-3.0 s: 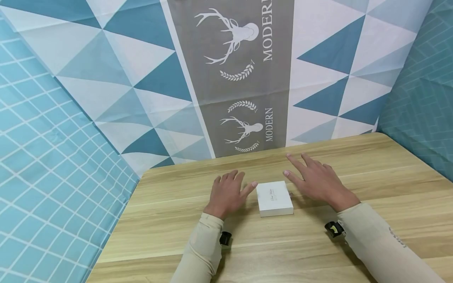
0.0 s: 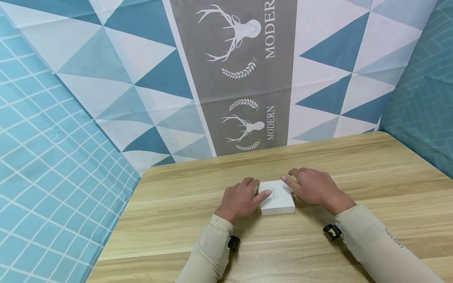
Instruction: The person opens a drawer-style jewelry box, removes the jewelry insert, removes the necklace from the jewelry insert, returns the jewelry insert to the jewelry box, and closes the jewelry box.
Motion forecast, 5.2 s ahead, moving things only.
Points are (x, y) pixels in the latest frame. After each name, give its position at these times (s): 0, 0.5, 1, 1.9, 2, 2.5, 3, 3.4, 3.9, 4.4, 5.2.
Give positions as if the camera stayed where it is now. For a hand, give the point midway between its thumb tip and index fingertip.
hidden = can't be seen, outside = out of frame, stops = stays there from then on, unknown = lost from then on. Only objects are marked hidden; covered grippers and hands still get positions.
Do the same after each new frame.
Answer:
right hand: (284, 177) (281, 181) (282, 185) (292, 194) stops

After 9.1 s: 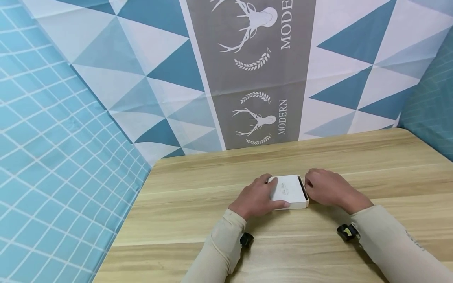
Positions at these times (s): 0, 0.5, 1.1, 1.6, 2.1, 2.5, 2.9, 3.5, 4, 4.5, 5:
right hand: (307, 188) (307, 188) (311, 189) (312, 188) (314, 188) stops

